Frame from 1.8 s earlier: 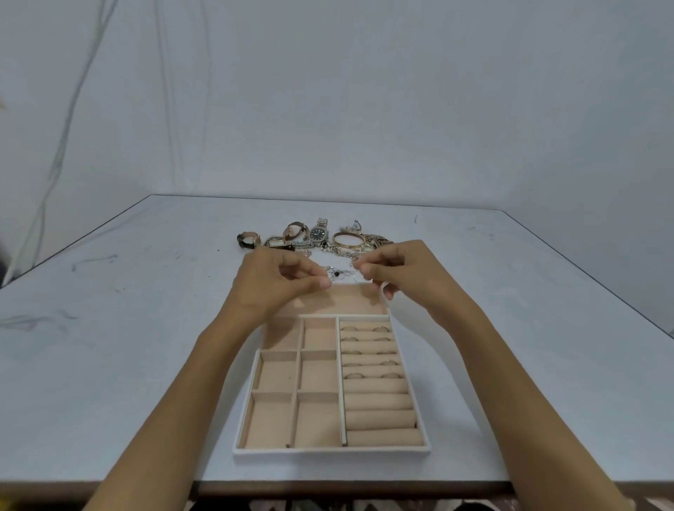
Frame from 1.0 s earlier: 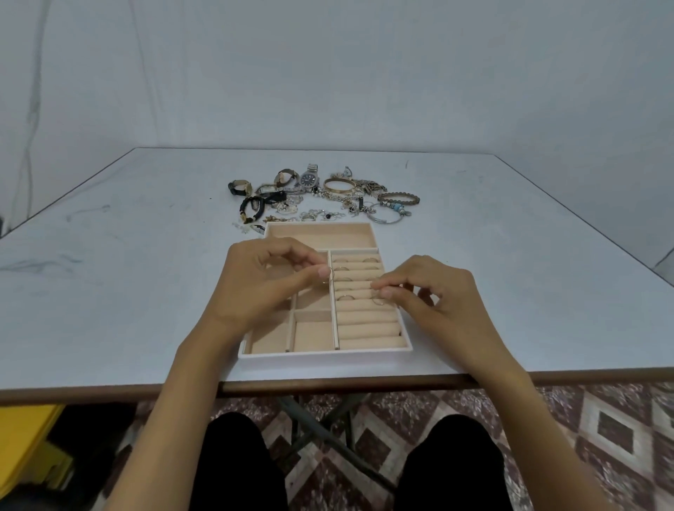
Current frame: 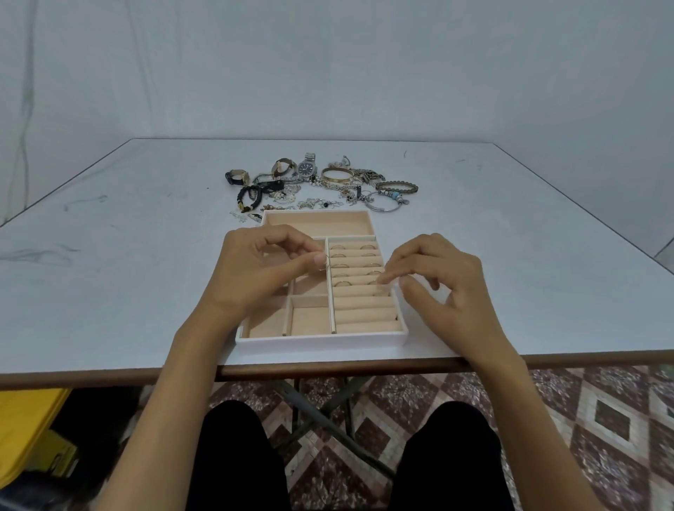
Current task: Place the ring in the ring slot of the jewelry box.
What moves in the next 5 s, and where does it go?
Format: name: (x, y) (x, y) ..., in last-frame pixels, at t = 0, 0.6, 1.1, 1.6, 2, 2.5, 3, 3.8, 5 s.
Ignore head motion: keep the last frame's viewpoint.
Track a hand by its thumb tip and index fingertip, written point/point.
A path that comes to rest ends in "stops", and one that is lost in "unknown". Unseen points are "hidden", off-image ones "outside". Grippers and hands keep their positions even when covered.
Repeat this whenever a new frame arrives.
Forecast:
thin metal ring: (324, 258) (325, 260) (333, 270) (350, 292) (347, 292) stops
left hand: (326, 257)/(320, 252) (326, 258)/(321, 252) (337, 265)/(334, 256) (364, 289)/(354, 288) (349, 283)/(357, 280) (344, 288)/(359, 293) (310, 229)/(324, 222) (332, 204)/(337, 199) (321, 166)/(317, 167)
right hand: (402, 272)/(378, 279) (404, 274)/(381, 289) (402, 258)/(401, 229) (393, 265)/(397, 239) (393, 266)/(397, 239) (393, 267)/(396, 239) (400, 257)/(399, 253) (379, 200)/(370, 199) (351, 187)/(342, 186)

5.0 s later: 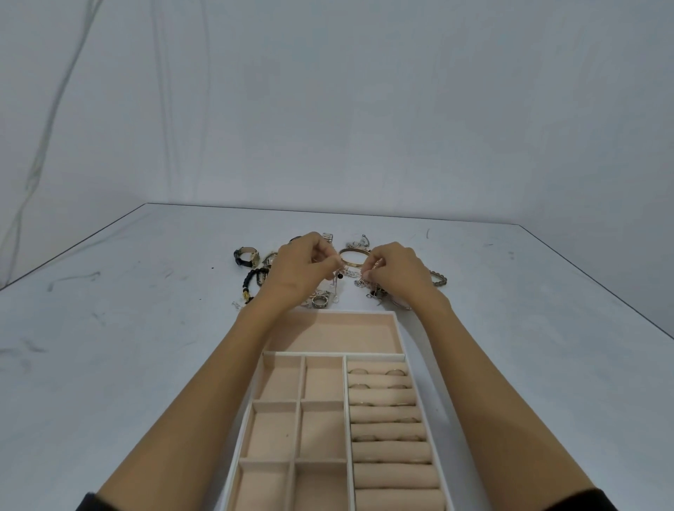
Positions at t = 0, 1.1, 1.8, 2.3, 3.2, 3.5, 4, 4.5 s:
thin metal ring: hidden (351, 290) (364, 286) (395, 389) (425, 490) (427, 491) (425, 491) (426, 498)
thin metal ring: (341, 263) (337, 263) (339, 271) (329, 375) (314, 403) stops
left hand: (341, 257)/(336, 259) (336, 250)/(335, 252) (338, 269)/(337, 269) (327, 371)/(328, 372) (308, 400)/(307, 400) stops
right hand: (372, 277)/(362, 276) (351, 288)/(345, 281) (369, 284)/(369, 280) (392, 379)/(393, 376) (414, 477)/(413, 482) (442, 450)/(422, 454) (472, 476)/(418, 479) (485, 487)/(418, 487)

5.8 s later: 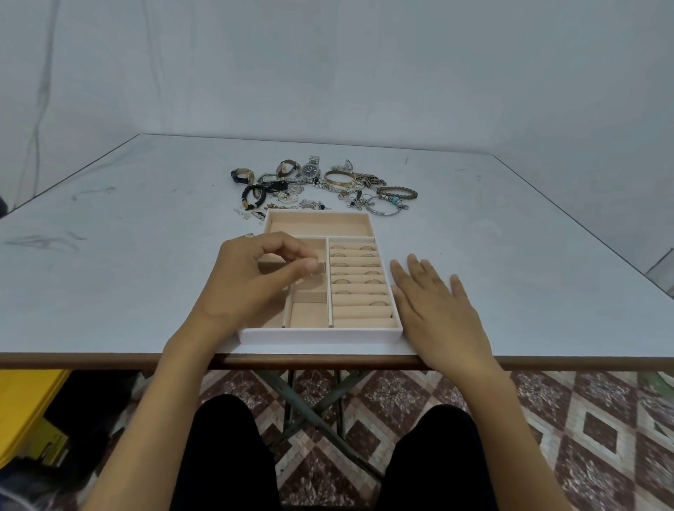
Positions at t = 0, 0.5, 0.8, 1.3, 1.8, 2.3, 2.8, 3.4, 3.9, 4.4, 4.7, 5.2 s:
thin metal ring: (318, 268) (349, 299) (347, 302) stops
left hand: (318, 262)/(317, 258) (359, 294)/(348, 294) (356, 298)/(350, 299) (346, 300)/(350, 296) (346, 300)/(352, 302) (343, 294)/(353, 286) (341, 293)/(348, 282) (363, 303)/(379, 295) (370, 304)/(386, 299) (320, 189)/(337, 187) (310, 178)/(330, 177) (338, 193)/(338, 193)
right hand: (397, 286)/(394, 254) (395, 285)/(394, 254) (396, 285)/(393, 254) (396, 285)/(393, 254) (395, 286)/(392, 254) (396, 286)/(393, 254) (395, 285)/(393, 255) (395, 286)/(393, 254) (405, 286)/(390, 252) (381, 190)/(375, 187) (368, 195)/(362, 191) (367, 199)/(365, 192)

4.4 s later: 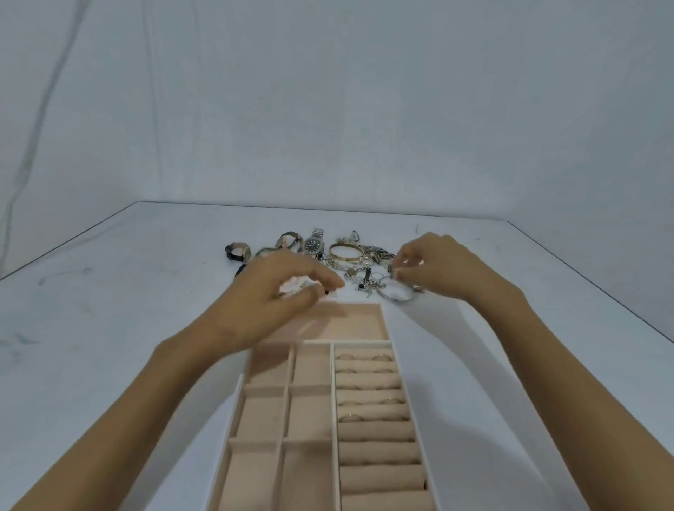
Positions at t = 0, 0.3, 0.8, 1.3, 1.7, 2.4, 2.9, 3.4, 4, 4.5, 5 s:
thin metal ring: hidden hidden hidden hidden hidden hidden (373, 264) (408, 338) (410, 486) (413, 494) (414, 495)
thin metal ring: hidden hidden hidden hidden hidden (345, 265) (347, 240) (340, 334) (327, 453) (313, 451) (313, 449)
left hand: (324, 287)/(345, 284) (312, 258)/(335, 257) (343, 273)/(344, 273) (352, 277)/(356, 276) (345, 263)/(350, 260) (347, 259)/(345, 260) (349, 237)/(341, 237) (345, 328)/(336, 326) (335, 438)/(326, 428) (318, 427)/(311, 428) (319, 430)/(311, 425)
right hand: (395, 275)/(387, 272) (378, 274)/(370, 269) (376, 278)/(374, 270) (376, 277)/(373, 270) (377, 278)/(373, 270) (375, 278)/(371, 271) (375, 267)/(371, 264) (409, 333)/(412, 331) (401, 477)/(405, 476) (435, 469)/(404, 480) (454, 477)/(411, 491)

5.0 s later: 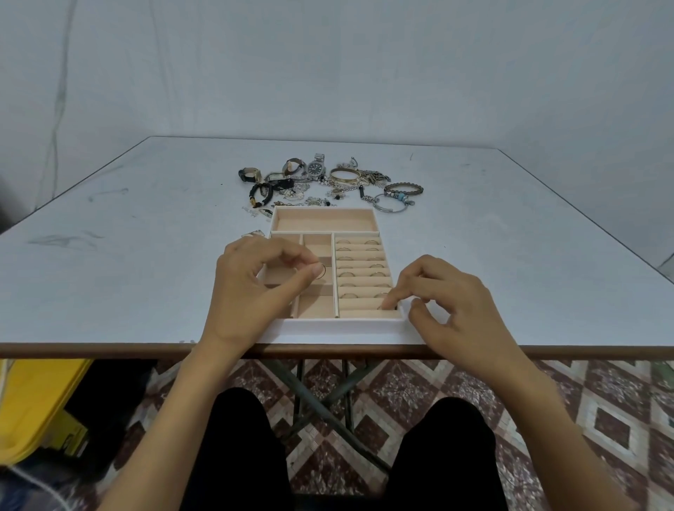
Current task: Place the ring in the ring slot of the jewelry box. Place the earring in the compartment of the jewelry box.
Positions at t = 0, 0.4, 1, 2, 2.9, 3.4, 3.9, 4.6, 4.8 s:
thin metal ring: (319, 271) (320, 272) (351, 305) stops
left hand: (323, 265)/(318, 263) (326, 263)/(319, 262) (361, 294)/(356, 292) (328, 297)/(355, 299) (276, 261)/(264, 226) (267, 260)/(267, 230) (272, 261)/(273, 229) (286, 188)/(293, 178) (319, 185)/(325, 182)
right hand: (414, 299)/(385, 305) (418, 301)/(382, 302) (401, 278)/(395, 251) (401, 279)/(395, 251) (400, 279)/(392, 235) (404, 278)/(388, 237) (405, 276)/(390, 237) (389, 202)/(375, 193) (364, 186)/(347, 183)

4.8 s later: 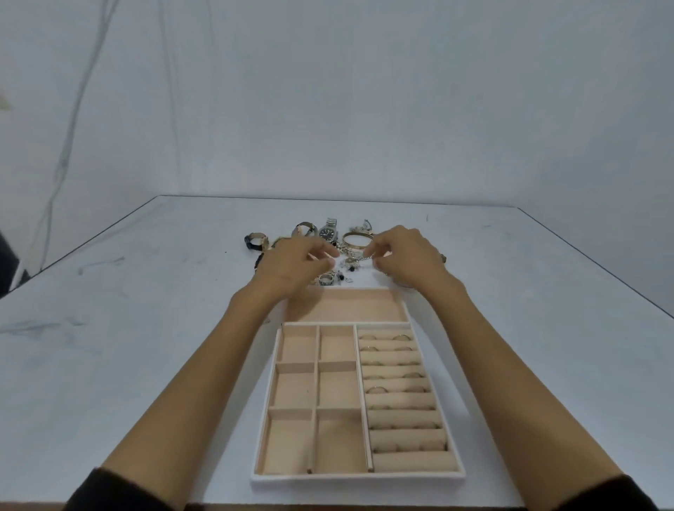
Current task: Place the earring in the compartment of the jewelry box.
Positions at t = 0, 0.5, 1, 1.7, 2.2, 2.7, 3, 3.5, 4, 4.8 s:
black-stone dangling earring: (351, 268) (351, 269) (353, 253) (358, 223) (344, 267) (331, 329) (331, 346) (337, 353) stops
black-stone dangling earring: (341, 277) (341, 277) (342, 277) (326, 220) (303, 232) (280, 246) (275, 248) (286, 256) (306, 289) (304, 349)
left hand: (333, 259)/(339, 256) (333, 270)/(339, 273) (337, 270)/(338, 273) (321, 217)/(325, 213) (299, 227)/(306, 221) (274, 245)/(280, 236) (269, 246)/(276, 237) (280, 254)/(286, 247) (308, 282)/(312, 267) (306, 349)/(308, 340)
right hand: (383, 259)/(363, 255) (361, 261)/(349, 263) (365, 251)/(356, 250) (363, 225)/(362, 222) (352, 259)/(336, 251) (339, 320)/(332, 315) (330, 335)/(328, 334) (334, 343)/(333, 340) (437, 330)/(425, 303) (430, 353)/(431, 315)

